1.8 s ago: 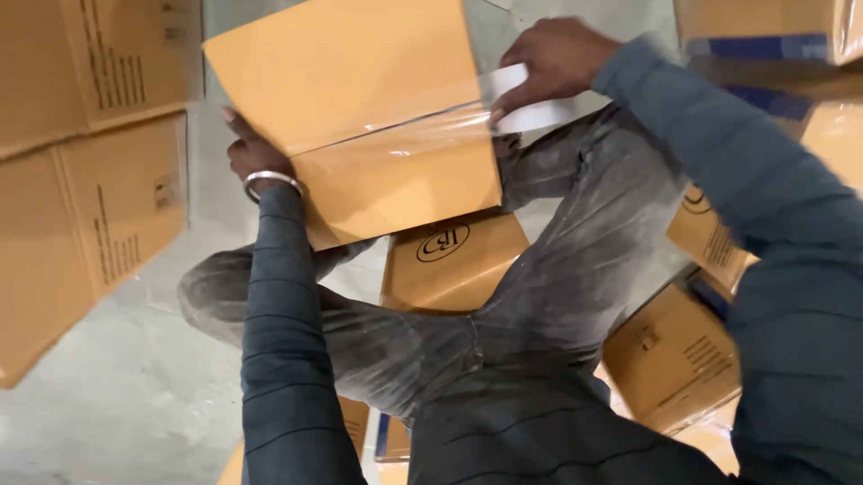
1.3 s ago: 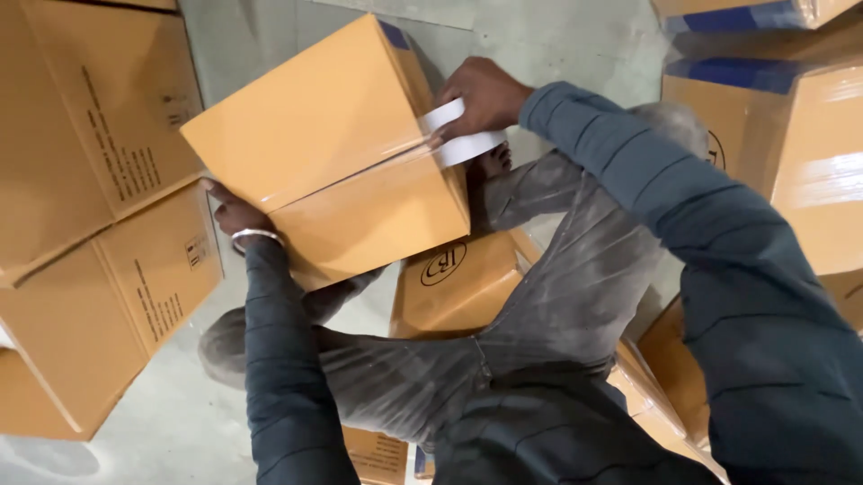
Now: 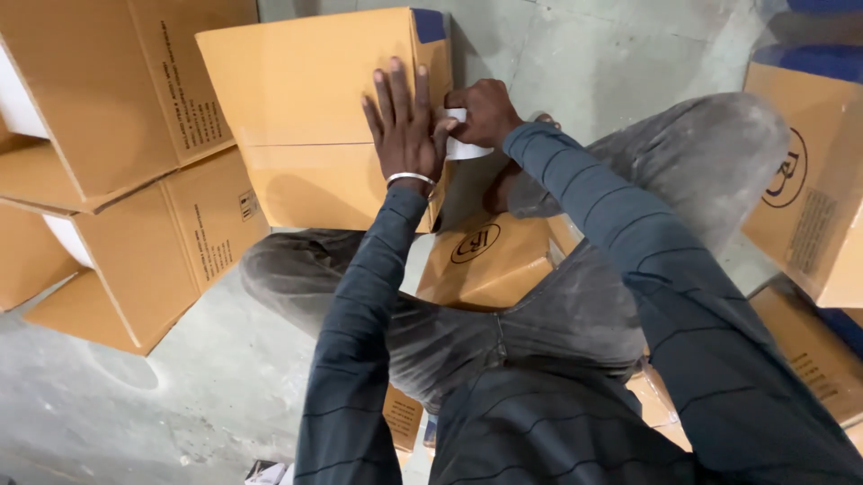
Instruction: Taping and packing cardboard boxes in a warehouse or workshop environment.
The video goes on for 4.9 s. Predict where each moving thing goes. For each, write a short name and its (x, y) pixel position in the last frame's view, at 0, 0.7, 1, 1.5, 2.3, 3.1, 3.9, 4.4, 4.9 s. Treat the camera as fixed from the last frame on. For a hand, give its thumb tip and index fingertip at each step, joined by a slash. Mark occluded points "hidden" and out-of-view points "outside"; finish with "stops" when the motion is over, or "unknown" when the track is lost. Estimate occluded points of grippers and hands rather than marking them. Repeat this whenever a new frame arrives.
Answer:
closed brown cardboard box: (330, 121) (336, 119) (334, 104) (334, 104) (321, 97) (284, 92) (307, 81) (299, 82) (335, 69)
roll of clear packing tape: (465, 133) (467, 125) (475, 110) (476, 119) (528, 66) (541, 41) (550, 59) (519, 59) (474, 45)
left hand: (447, 111)/(404, 68) (431, 107)/(395, 61) (441, 98)/(436, 95) (447, 88)/(441, 78) (447, 74)/(444, 76) (411, 90)/(399, 50) (454, 92)/(438, 63) (270, 122)/(207, 150) (340, 120)/(270, 135)
right hand: (440, 121)/(453, 112) (439, 124)/(447, 103) (447, 106)/(443, 90) (445, 99)/(441, 64) (498, 70)/(490, 66) (518, 32)/(522, 29) (527, 46)/(528, 45) (495, 43)/(499, 40) outside

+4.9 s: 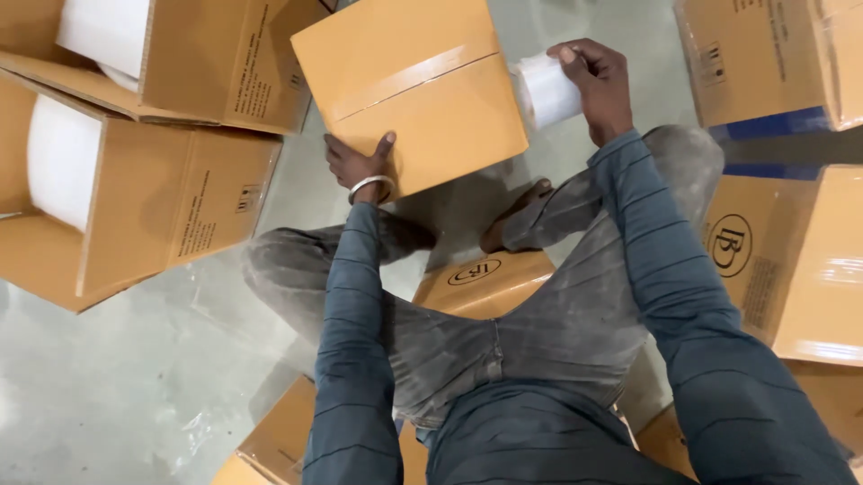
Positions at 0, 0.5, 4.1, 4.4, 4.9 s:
closed brown cardboard box: (409, 92) (388, 53) hidden (426, 31) (417, 54)
roll of clear packing tape: (547, 89) (498, 77) (530, 151) (525, 160) (525, 153)
left hand: (397, 134)/(328, 131) (492, 78)/(485, 46) unknown
right hand: (563, 54)/(551, 56) (509, 57)/(495, 65) (521, 140)/(523, 141) stops

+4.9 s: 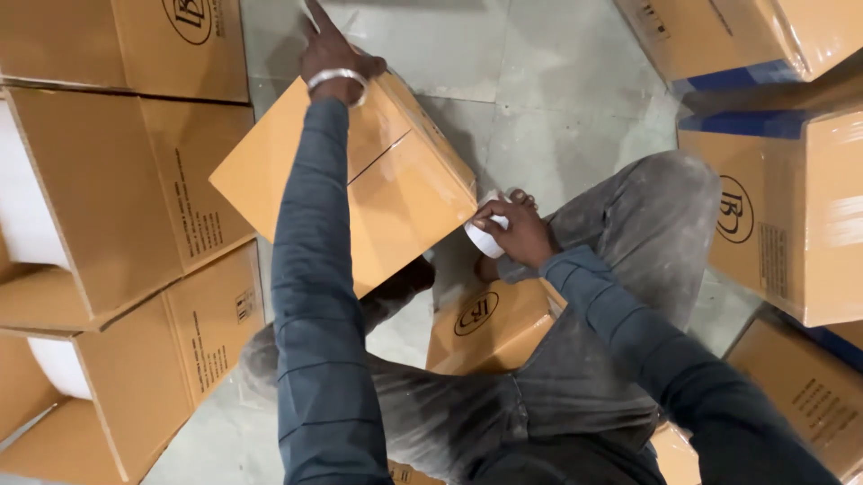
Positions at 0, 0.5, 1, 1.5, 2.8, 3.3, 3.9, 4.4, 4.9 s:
closed brown cardboard box: (351, 168) (353, 170) (355, 174) (360, 180) (351, 176) (351, 176) (351, 176) (351, 176) (328, 185)
roll of clear packing tape: (489, 229) (492, 229) (492, 229) (495, 223) (499, 200) (487, 191) (484, 193) (483, 197) (563, 143)
left hand: (382, 61)/(315, 1) (411, 85)/(389, 79) (428, 157)/(434, 108) (447, 147)/(426, 139) (492, 180)/(488, 165) (486, 159)/(486, 157) (481, 155)/(478, 155) (473, 157)/(473, 154) (461, 193)/(454, 170)
right hand: (477, 223)/(479, 220) (478, 221)/(480, 220) (477, 216)/(479, 214) (478, 212)/(480, 208) (484, 200)/(497, 154) (481, 171)/(488, 148) (478, 166)/(474, 160) (473, 168)/(474, 163) (558, 129)/(561, 126)

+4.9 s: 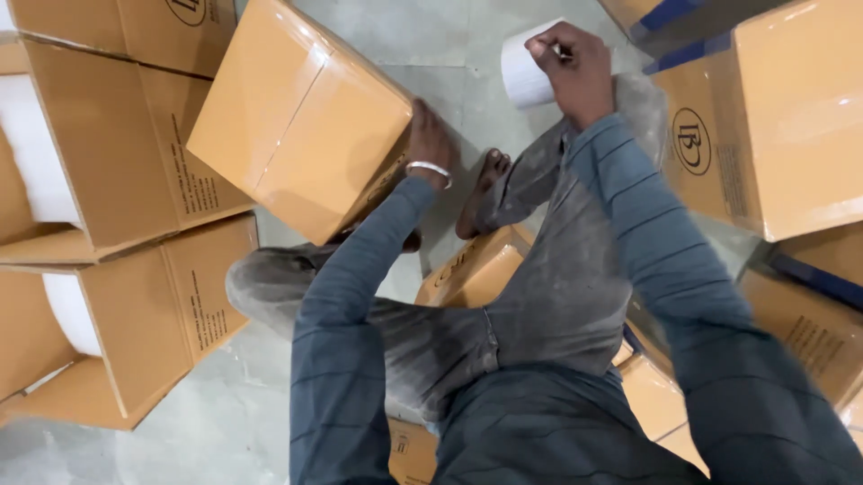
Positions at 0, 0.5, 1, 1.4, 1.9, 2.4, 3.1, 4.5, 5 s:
closed brown cardboard box: (302, 119) (300, 134) (290, 130) (305, 118) (310, 106) (310, 106) (337, 112) (356, 94) (361, 93)
roll of clear packing tape: (535, 67) (516, 96) (490, 84) (456, 91) (346, 147) (323, 141) (325, 144) (398, 156) (411, 160)
left hand: (443, 140)/(436, 118) (440, 139)/(438, 109) (298, 152)/(245, 162) (286, 156)/(247, 179) (312, 131)/(291, 103) (253, 75)/(256, 76) (248, 50)/(252, 68) (268, 35)/(271, 43) unknown
right hand: (529, 51)/(532, 49) (507, 83)/(510, 81) (481, 71)/(488, 67) (450, 73)/(451, 74) (323, 118)/(317, 116) (319, 161)/(292, 76) (319, 168)/(310, 100) (376, 152)/(398, 147) (394, 152)/(412, 148)

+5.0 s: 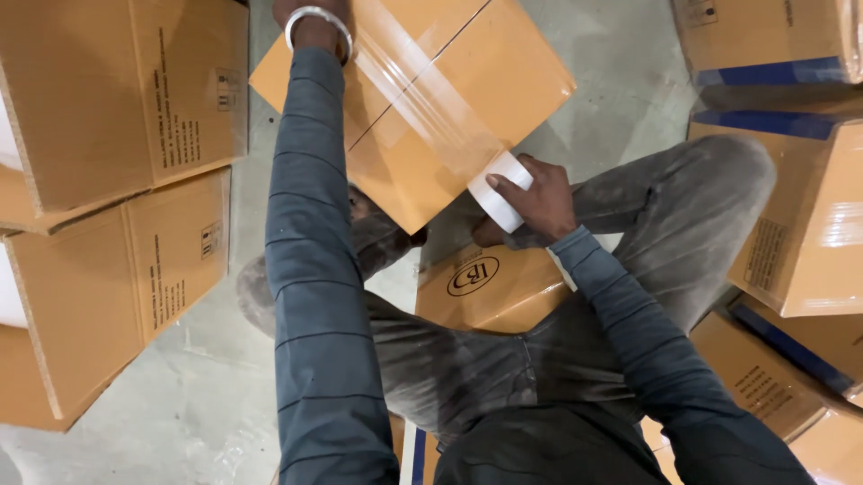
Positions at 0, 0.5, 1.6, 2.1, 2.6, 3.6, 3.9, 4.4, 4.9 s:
closed brown cardboard box: (420, 67) (423, 66) (401, 63) (401, 63) (401, 63) (401, 63) (379, 81) (373, 57) (373, 57)
roll of clear packing tape: (503, 190) (516, 180) (500, 156) (492, 160) (480, 157) (596, 115) (628, 112) (599, 131) (370, 181)
right hand: (490, 179)/(503, 174) (510, 174)/(527, 160) (492, 145)/(488, 124) (490, 134)/(496, 116) (485, 128)/(480, 122) (615, 90)/(610, 90) (647, 90)/(643, 88) (601, 109)/(595, 106) (350, 175)/(329, 142)

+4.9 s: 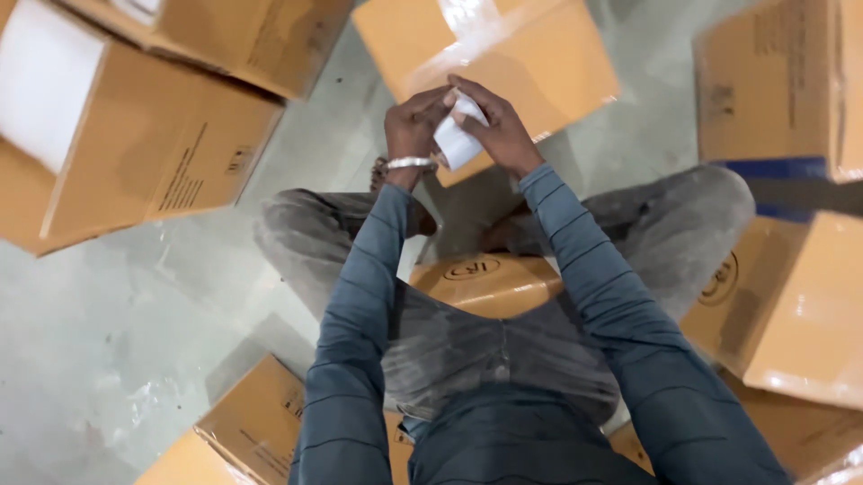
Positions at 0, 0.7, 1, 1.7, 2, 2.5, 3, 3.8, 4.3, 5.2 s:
closed brown cardboard box: (488, 57) (488, 57) (488, 57) (488, 47) (490, 45) (501, 61) (494, 57) (498, 72) (520, 106) (520, 106)
roll of clear packing tape: (461, 132) (419, 107) (416, 104) (417, 108) (429, 125) (476, 204) (474, 207) hidden hidden (492, 242)
left hand: (450, 102)/(447, 88) outside/(365, 4) (368, 23)/(358, 23) (360, 23)/(370, 29) (362, 20)/(366, 25) (371, 33)/(373, 30) (360, 28)/(375, 36) (475, 173)/(418, 163) (500, 195)/(491, 185) (494, 202)/(491, 201)
right hand: (457, 114)/(449, 86) (405, 122)/(411, 80) (405, 118)/(411, 82) (405, 119)/(410, 82) (420, 141)/(427, 95) (467, 203)/(471, 199) (464, 204)/(468, 197) (467, 190)/(472, 190) (485, 216)/(493, 185) (491, 210)/(495, 202)

